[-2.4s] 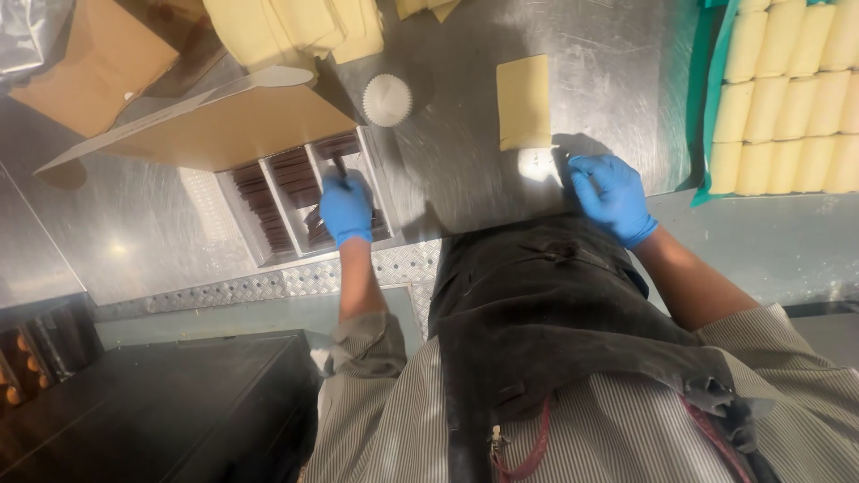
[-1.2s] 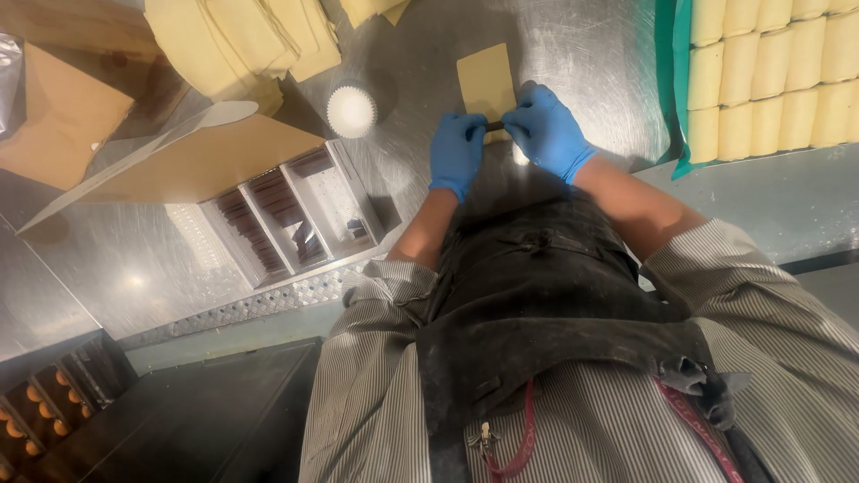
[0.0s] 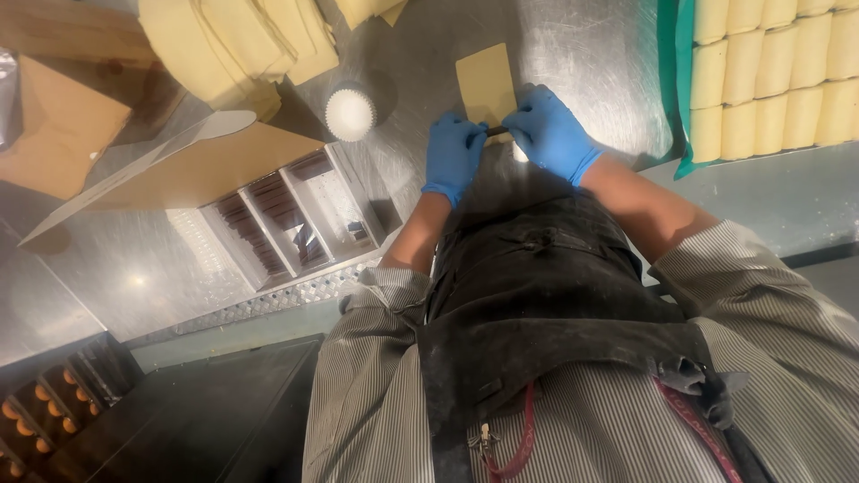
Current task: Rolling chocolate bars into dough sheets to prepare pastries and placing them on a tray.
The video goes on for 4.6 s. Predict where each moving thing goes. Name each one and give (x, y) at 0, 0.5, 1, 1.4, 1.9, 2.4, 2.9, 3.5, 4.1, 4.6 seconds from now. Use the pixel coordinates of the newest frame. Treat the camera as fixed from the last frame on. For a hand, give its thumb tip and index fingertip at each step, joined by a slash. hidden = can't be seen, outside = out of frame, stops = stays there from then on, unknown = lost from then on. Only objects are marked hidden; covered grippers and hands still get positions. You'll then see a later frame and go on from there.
pale yellow dough sheet: (486, 87) (485, 87) (494, 84) (487, 81) (486, 86) (481, 66) (462, 76) (493, 133) outside outside
left hand: (483, 138)/(486, 135) (487, 141)/(490, 121) (491, 131)/(498, 105) (482, 119)/(482, 103) (482, 119)/(482, 87) (447, 96)/(433, 74) (456, 132)/(433, 103) (469, 91)/(500, 62) (617, 83)/(573, 68) (633, 86)/(606, 62)
right hand: (514, 130)/(507, 127) (506, 130)/(501, 122) (505, 131)/(503, 107) (508, 113)/(502, 100) (502, 110)/(497, 93) (465, 137)/(461, 82) (453, 114)/(460, 50) (538, 114)/(533, 100) outside (846, 22)/outside

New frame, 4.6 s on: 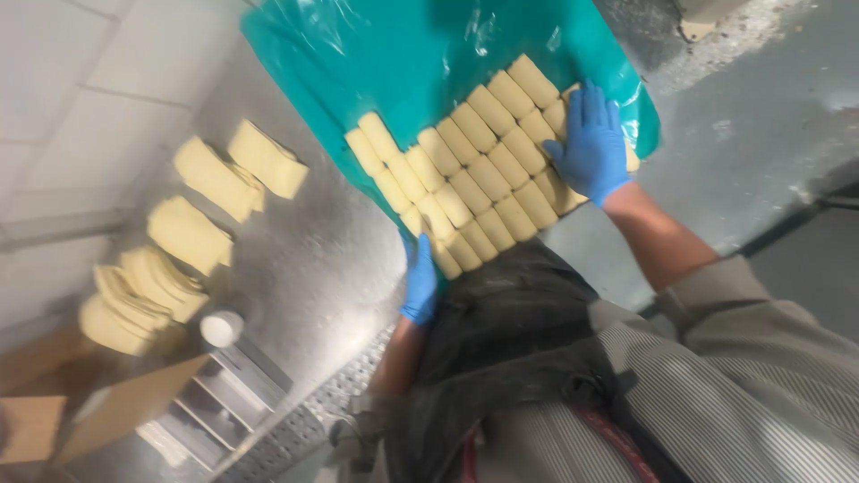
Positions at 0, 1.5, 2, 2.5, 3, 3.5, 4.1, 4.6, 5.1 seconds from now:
pale yellow dough sheet: (267, 158) (326, 121) (264, 281) (302, 270) (320, 295) stops
left hand: (421, 234)/(410, 214) (293, 402)/(303, 374) (322, 352)/(347, 331) (331, 275)/(334, 267) (302, 376)/(302, 363) (275, 394)/(263, 385) (269, 397)/(261, 386) (263, 392)/(263, 380) (263, 383)/(244, 379)
right hand: (548, 131)/(573, 79) (362, 93)/(368, 92) (296, 252)/(320, 252) (326, 273)/(336, 262) (376, 302)/(383, 315) (366, 313)/(372, 320) (379, 304)/(382, 312) (378, 294)/(381, 303) (336, 334)/(335, 319)

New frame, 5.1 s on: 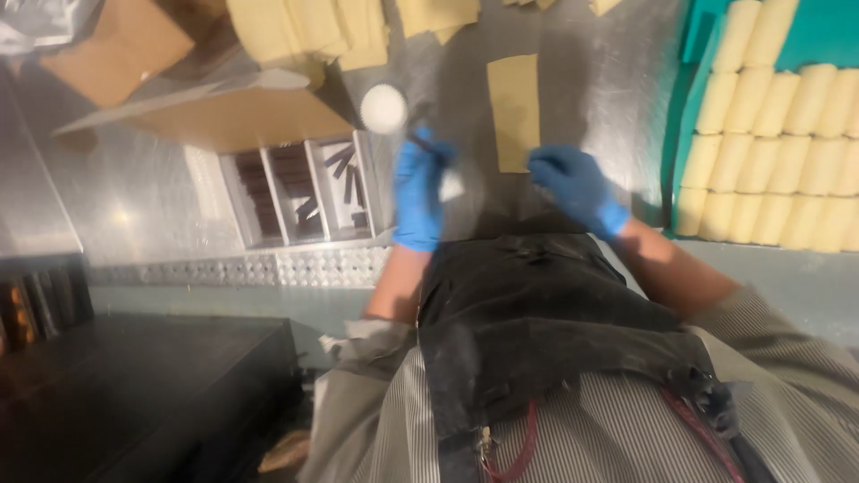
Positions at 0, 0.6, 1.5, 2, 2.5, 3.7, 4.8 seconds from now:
pale yellow dough sheet: (514, 113) (514, 113) (514, 113) (514, 113) (514, 113) (530, 111) (534, 110)
dark chocolate stick: (425, 145) (529, 151) (522, 159) (527, 153) (523, 151) hidden hidden
dark chocolate stick: hidden hidden (351, 162) (439, 158) (449, 172) (449, 172) (525, 155)
left hand: (433, 145)/(420, 126) (510, 152)/(513, 144) (369, 175)/(366, 166) (424, 175)/(432, 166) (491, 176)/(487, 144) (525, 181)/(532, 157) (506, 161)/(509, 149)
right hand: (533, 159)/(532, 147) (550, 148)/(544, 144) (531, 188)/(536, 155) (556, 172)/(556, 158) (539, 163)/(543, 159) (544, 174)/(537, 154) (538, 156)/(529, 150)

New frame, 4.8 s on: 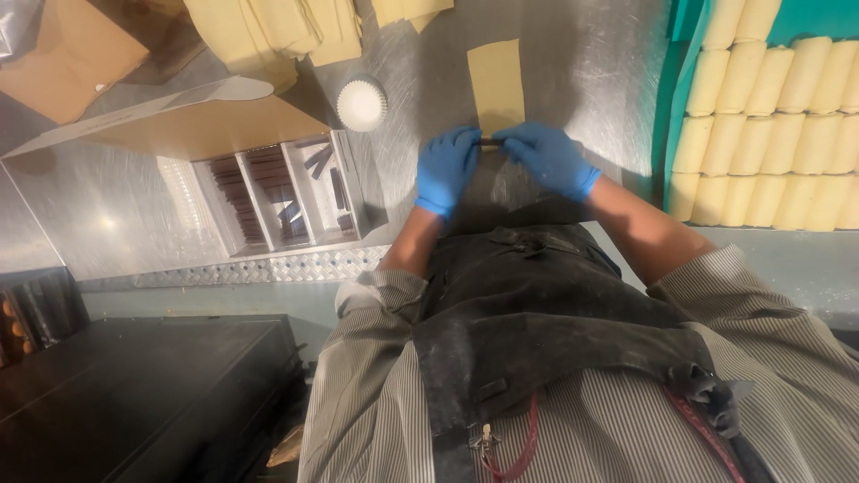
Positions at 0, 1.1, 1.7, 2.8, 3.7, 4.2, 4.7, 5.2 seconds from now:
pale yellow dough sheet: (497, 91) (498, 85) (498, 87) (497, 68) (468, 67) (747, 55) outside outside
left hand: (476, 147)/(478, 134) (495, 146)/(501, 129) (494, 138)/(498, 108) (488, 105)/(490, 78) (436, 137)/(438, 121) (608, 104)/(612, 52) (561, 118)/(574, 100) (486, 160)/(497, 133)
right hand: (507, 140)/(497, 134) (503, 145)/(501, 121) (506, 133)/(508, 106) (511, 98)/(501, 80) (460, 85)/(466, 48) (701, 70)/(691, 57) outside outside

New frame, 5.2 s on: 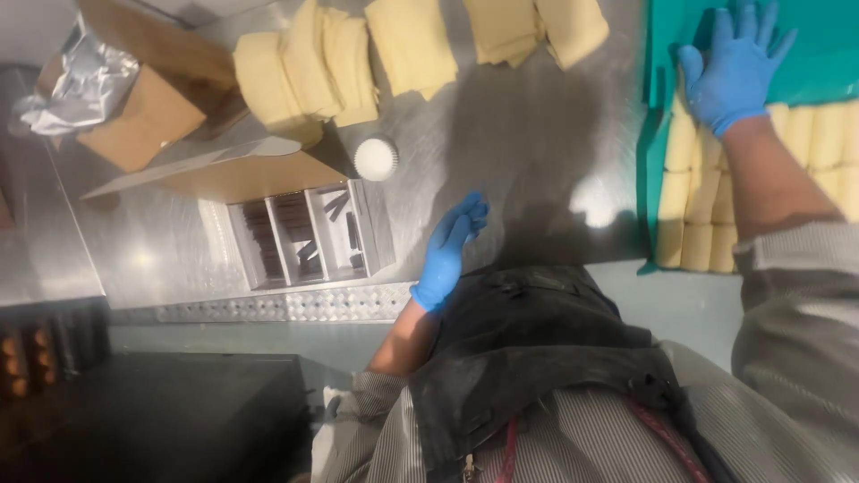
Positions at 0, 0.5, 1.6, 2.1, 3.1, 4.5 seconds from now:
pale yellow dough sheet: hidden hidden (475, 209) (448, 205) (492, 219) (471, 187)
pale yellow dough sheet: (573, 30) (570, 28) (488, 195) (522, 150) (542, 118) (542, 118)
left hand: (465, 222)/(476, 199) (427, 250)/(439, 231) (509, 231)/(478, 205) (424, 230)/(433, 217) (461, 212)/(483, 225) (489, 238)/(473, 202)
right hand: (675, 50)/(711, 8) (578, 38)/(598, 33) (500, 209)/(490, 216) (565, 114)/(560, 113) (513, 230)/(492, 201) (492, 259)/(480, 220)

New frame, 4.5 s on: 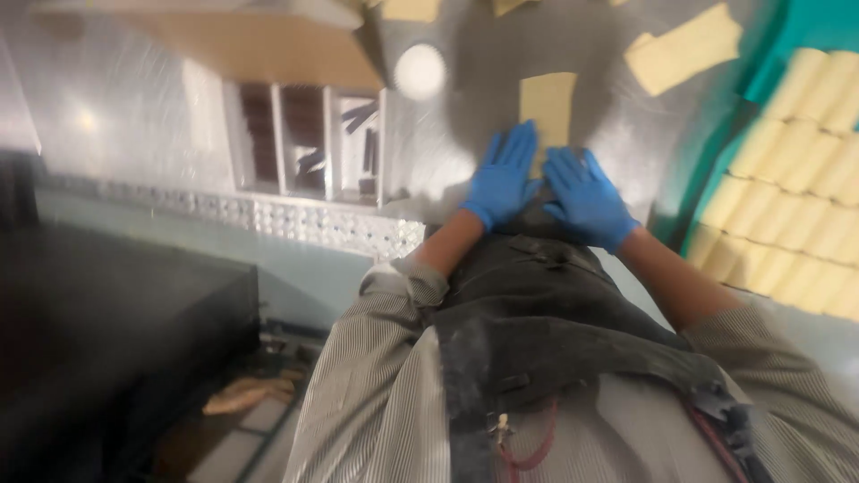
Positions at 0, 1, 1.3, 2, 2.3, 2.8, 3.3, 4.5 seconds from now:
dark chocolate stick: hidden (511, 160) (539, 154) (540, 153) (539, 155) (540, 154) hidden hidden
left hand: (541, 182)/(538, 137) (485, 161)/(493, 151) (528, 162)/(531, 147) (526, 151)/(522, 147) (526, 154)/(522, 150) (526, 156)/(519, 158) (542, 182)/(544, 147) (367, 121)/(364, 92)
right hand: (542, 204)/(545, 158) (569, 159)/(557, 151) (555, 154)/(554, 148) (553, 154)/(552, 145) (555, 153)/(554, 148) (545, 173)/(554, 159) (553, 145)/(560, 137) (557, 177)/(570, 152)

